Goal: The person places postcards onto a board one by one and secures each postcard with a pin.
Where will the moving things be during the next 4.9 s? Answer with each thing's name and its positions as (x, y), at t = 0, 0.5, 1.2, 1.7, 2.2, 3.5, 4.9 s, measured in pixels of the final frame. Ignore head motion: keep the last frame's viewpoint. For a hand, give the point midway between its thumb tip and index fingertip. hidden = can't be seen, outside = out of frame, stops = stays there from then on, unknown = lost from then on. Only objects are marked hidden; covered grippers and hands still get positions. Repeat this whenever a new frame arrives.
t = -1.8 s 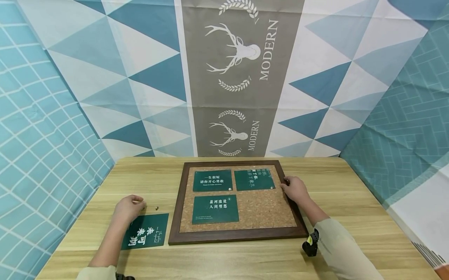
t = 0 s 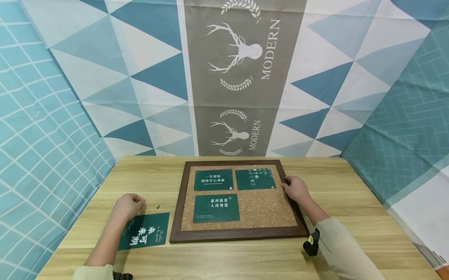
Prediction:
small metal pushpin: hidden (151, 196) (161, 192) (164, 192) (169, 193) (188, 197) (197, 201)
left hand: (136, 205) (144, 199) (154, 195) (158, 195) (163, 195) (182, 199) (191, 203)
right hand: (281, 182) (281, 182) (270, 179) (264, 181) (255, 182) (230, 196) (219, 209)

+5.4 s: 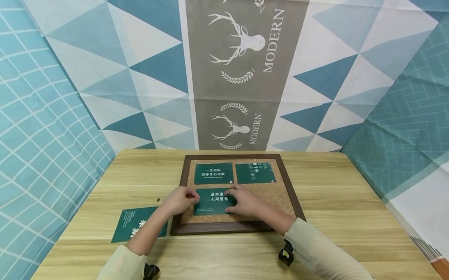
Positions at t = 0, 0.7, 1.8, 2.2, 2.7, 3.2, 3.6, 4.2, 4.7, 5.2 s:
left hand: (193, 202) (194, 210) (192, 212) stops
right hand: (220, 204) (222, 204) (222, 204) (223, 204) (223, 204) (222, 204) (223, 204) (223, 205) (222, 204) (227, 194)

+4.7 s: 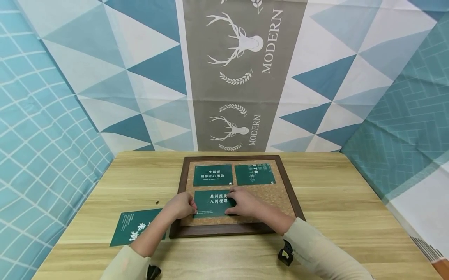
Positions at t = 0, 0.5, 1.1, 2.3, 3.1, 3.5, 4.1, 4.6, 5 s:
left hand: (190, 213) (190, 213) (188, 208) (155, 203) (136, 207) (132, 209) (130, 213) (128, 217) (126, 218)
right hand: (222, 206) (227, 196) (248, 183) (282, 177) (284, 183) stops

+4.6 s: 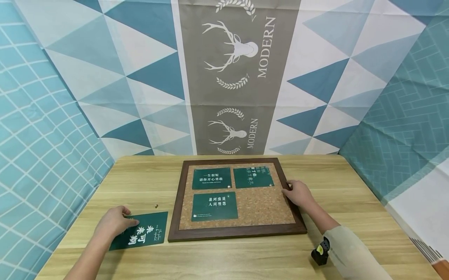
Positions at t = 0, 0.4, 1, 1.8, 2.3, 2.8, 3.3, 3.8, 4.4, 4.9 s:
green postcard with large 未来可期 lettering: (140, 230) (139, 230) (139, 230) (139, 230) (134, 228) (136, 222) (147, 216) (157, 210) (164, 208) (169, 207)
left hand: (127, 220) (126, 221) (123, 226) (121, 227) (112, 215) (112, 212) (121, 206) (132, 202) (139, 200) (144, 200)

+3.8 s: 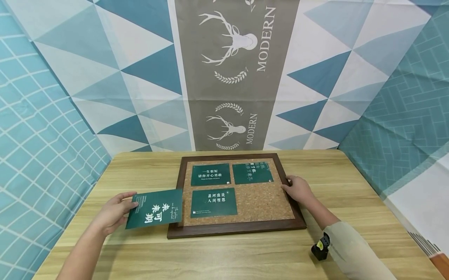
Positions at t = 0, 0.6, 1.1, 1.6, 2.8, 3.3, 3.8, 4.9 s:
green postcard with large 未来可期 lettering: (156, 208) (162, 206) (167, 205) (173, 204) (184, 202) (188, 201) (193, 200) (205, 200)
left hand: (130, 200) (137, 198) (142, 197) (147, 196) (157, 195) (162, 194) (167, 192) (179, 192)

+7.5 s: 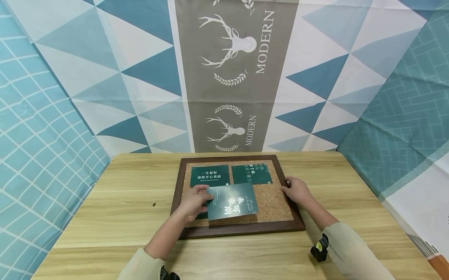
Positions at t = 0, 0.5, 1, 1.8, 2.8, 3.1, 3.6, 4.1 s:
green postcard with large 未来可期 lettering: (232, 201) (237, 201) (242, 200) (251, 201) (254, 200) (255, 199) stops
left hand: (207, 193) (212, 193) (218, 192) (227, 192) (232, 192) (232, 191) (235, 191) (237, 192)

